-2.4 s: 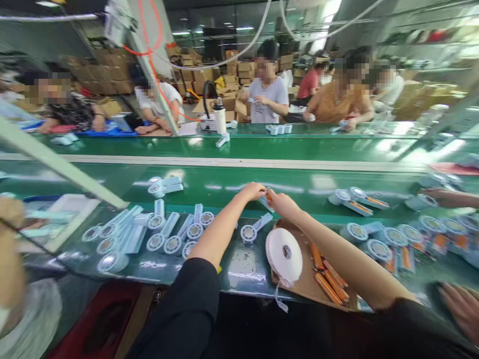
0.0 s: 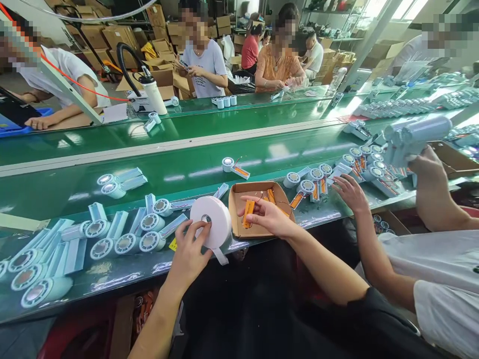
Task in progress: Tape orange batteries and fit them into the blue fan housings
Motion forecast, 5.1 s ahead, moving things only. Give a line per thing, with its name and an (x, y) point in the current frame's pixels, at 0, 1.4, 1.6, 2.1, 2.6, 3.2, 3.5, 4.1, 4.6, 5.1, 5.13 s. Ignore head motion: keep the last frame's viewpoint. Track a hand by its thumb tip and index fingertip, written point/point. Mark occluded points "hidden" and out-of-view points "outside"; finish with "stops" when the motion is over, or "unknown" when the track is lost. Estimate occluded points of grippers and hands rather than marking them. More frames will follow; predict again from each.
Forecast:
white tape roll: (210, 221) (228, 218) (244, 203) (247, 214) (260, 226) (252, 215) stops
blue fan housing: (220, 192) (220, 192) (220, 192) (220, 192) (220, 192) (217, 198) (220, 171) (228, 173) (232, 173) (233, 167) (232, 166)
orange battery: (248, 212) (292, 184) (293, 181) (289, 191) (297, 172) (284, 174) (250, 158) (230, 165) (234, 170) hidden hidden
left hand: (202, 241)/(211, 226) (245, 231)/(235, 217) (253, 225)/(247, 208) (255, 232)/(252, 215) (252, 250)/(261, 234) (215, 207)/(213, 206) (215, 179)/(219, 181) (233, 172)/(233, 174) (239, 172)/(237, 170) (230, 166)/(224, 160) (227, 169)/(218, 162)
right hand: (245, 220)/(239, 202) (280, 185)/(285, 180) (290, 178)/(296, 170) (279, 192)/(290, 180) (288, 172)/(294, 163) (274, 178)/(283, 170) (252, 171)/(260, 160) (238, 177)/(234, 173) (240, 179)/(237, 174) (243, 174)/(241, 175) (244, 173)/(242, 173)

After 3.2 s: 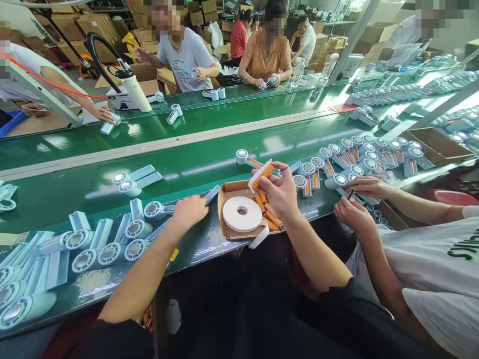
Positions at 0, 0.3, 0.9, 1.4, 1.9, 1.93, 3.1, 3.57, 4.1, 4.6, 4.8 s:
white tape roll: (242, 213) (242, 213) (242, 213) (242, 213) (242, 213) (242, 213) (242, 213) (245, 212) (225, 218) (204, 223) (202, 222)
blue fan housing: (205, 199) (205, 170) (212, 170) (218, 171) (218, 166) (218, 164) (245, 157) stops
blue fan housing: (129, 177) (129, 177) (129, 177) (129, 177) (129, 177) (129, 177) (155, 181) (157, 193) stops
blue fan housing: (135, 185) (135, 185) (135, 185) (135, 185) (135, 185) (135, 185) (168, 193) (168, 202) stops
orange battery: (262, 177) (227, 160) (216, 164) (221, 169) hidden hidden (253, 162) stops
left hand: (205, 208)/(204, 207) (204, 178)/(208, 180) (223, 170)/(223, 172) (229, 170)/(227, 167) (219, 164)/(213, 158) (216, 168)/(207, 160) (178, 200)/(172, 196) (245, 229)/(241, 213) (233, 240)/(229, 219) (216, 243)/(209, 224) (209, 241)/(208, 224)
right hand: (260, 177)/(270, 168) (237, 170)/(247, 158) (228, 175)/(224, 171) (230, 177)/(227, 172) (233, 172)/(231, 172) (234, 171)/(232, 170) (305, 212)/(302, 211) (257, 229)/(264, 234) (270, 272)/(269, 277) (257, 205)/(246, 210) (251, 209)/(243, 208)

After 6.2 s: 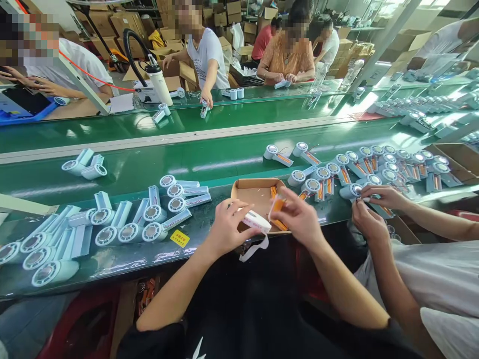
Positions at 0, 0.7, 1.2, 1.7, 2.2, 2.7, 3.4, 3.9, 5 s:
white tape roll: (253, 218) (252, 232) (249, 212) (250, 211) (250, 211) (250, 211) (250, 211) (252, 212) (226, 211)
blue fan housing: (185, 203) (185, 203) (185, 203) (191, 201) (223, 163) (229, 161) (234, 160) (247, 153) (247, 153)
orange battery: (278, 203) (263, 238) (296, 198) (295, 210) (249, 145) (236, 156) (244, 155) (256, 155) (256, 155)
orange battery: hidden hidden hidden hidden hidden hidden hidden (286, 214) (265, 203)
left hand: (260, 232)/(255, 209) (265, 236)/(271, 221) (242, 222)/(252, 215) (192, 206)/(195, 200) (224, 167)/(226, 171) (231, 162)/(232, 164) (240, 160)/(237, 159) (245, 235)/(252, 219) (220, 229)/(228, 214)
right hand: (272, 208)/(278, 186) (256, 243)/(252, 229) (296, 196)/(299, 186) (296, 218)/(299, 206) (249, 156)/(251, 145) (238, 164)/(234, 161) (238, 171)/(236, 170) (282, 214)/(279, 217) (265, 207)/(265, 201)

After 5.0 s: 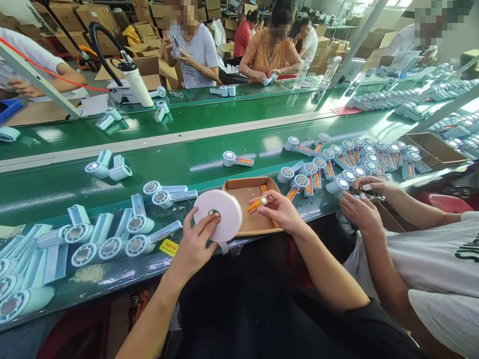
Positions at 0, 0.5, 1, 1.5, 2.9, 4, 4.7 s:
white tape roll: (217, 215) (219, 212) (222, 210) (234, 202) (252, 208) stops
blue fan housing: (160, 187) (160, 187) (160, 187) (160, 187) (162, 183) (210, 171) (216, 171)
orange battery: (256, 204) (252, 212) (269, 205) (284, 190) (302, 201) (220, 164) (218, 170)
left hand: (212, 235)/(220, 218) (202, 229)/(221, 218) (228, 231)/(231, 212) (246, 226)/(236, 202) (171, 190)/(164, 193) (214, 168)/(215, 170) (222, 168)/(218, 165)
right hand: (256, 209)/(256, 203) (247, 223)/(242, 209) (264, 202)/(268, 196) (280, 189)/(286, 184) (302, 206)/(310, 193) (221, 168)/(221, 163) (223, 177)/(220, 172)

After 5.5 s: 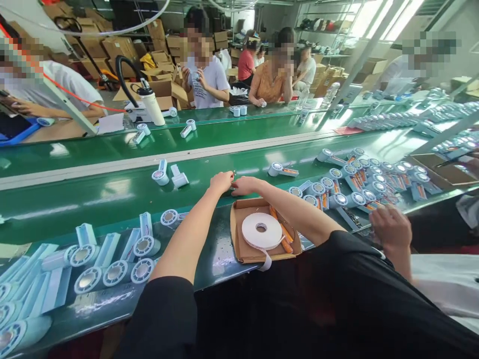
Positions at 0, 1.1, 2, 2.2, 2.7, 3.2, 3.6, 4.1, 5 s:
white tape roll: (261, 229) (256, 220) (238, 237) (236, 237) (238, 241) (259, 256) (257, 231) stops
blue fan housing: (231, 183) (251, 180) stops
blue fan housing: (173, 217) (173, 217) (173, 217) (173, 217) (173, 217) (173, 217) (184, 220) (211, 193) hidden
orange battery: hidden (288, 241) (285, 235) (281, 231) (273, 242) (307, 215) (312, 223) (268, 197) (230, 187)
left hand: (236, 183)/(231, 180) (256, 244)/(262, 226) (231, 259)/(238, 244) (233, 260)/(238, 245) (239, 262)/(244, 246) (267, 279)/(262, 256) (200, 220)/(200, 215) (206, 198)/(212, 198) unknown
right hand: (235, 195)/(233, 192) (286, 257)/(282, 259) (280, 233)/(277, 234) (277, 235)/(273, 229) (265, 252)/(267, 232) (311, 216)/(316, 211) (309, 224)/(315, 213) (262, 201)/(267, 186) (223, 189)/(229, 184)

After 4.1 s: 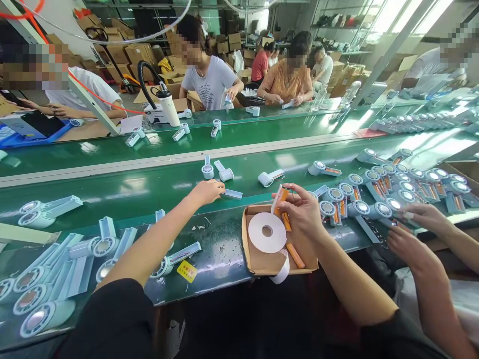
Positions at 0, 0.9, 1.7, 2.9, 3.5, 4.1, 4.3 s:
blue fan housing: (222, 192) hidden (237, 191) (267, 182) stops
blue fan housing: (207, 169) (207, 169) (207, 169) (207, 181) (184, 230) stops
blue fan housing: (224, 173) (224, 173) (224, 173) hidden (214, 219) (215, 216) (215, 216)
orange battery: (281, 200) (239, 188) (242, 188) (275, 186) stops
right hand: (276, 204)/(281, 189) (235, 189)/(240, 184) (244, 196)/(243, 191) unknown

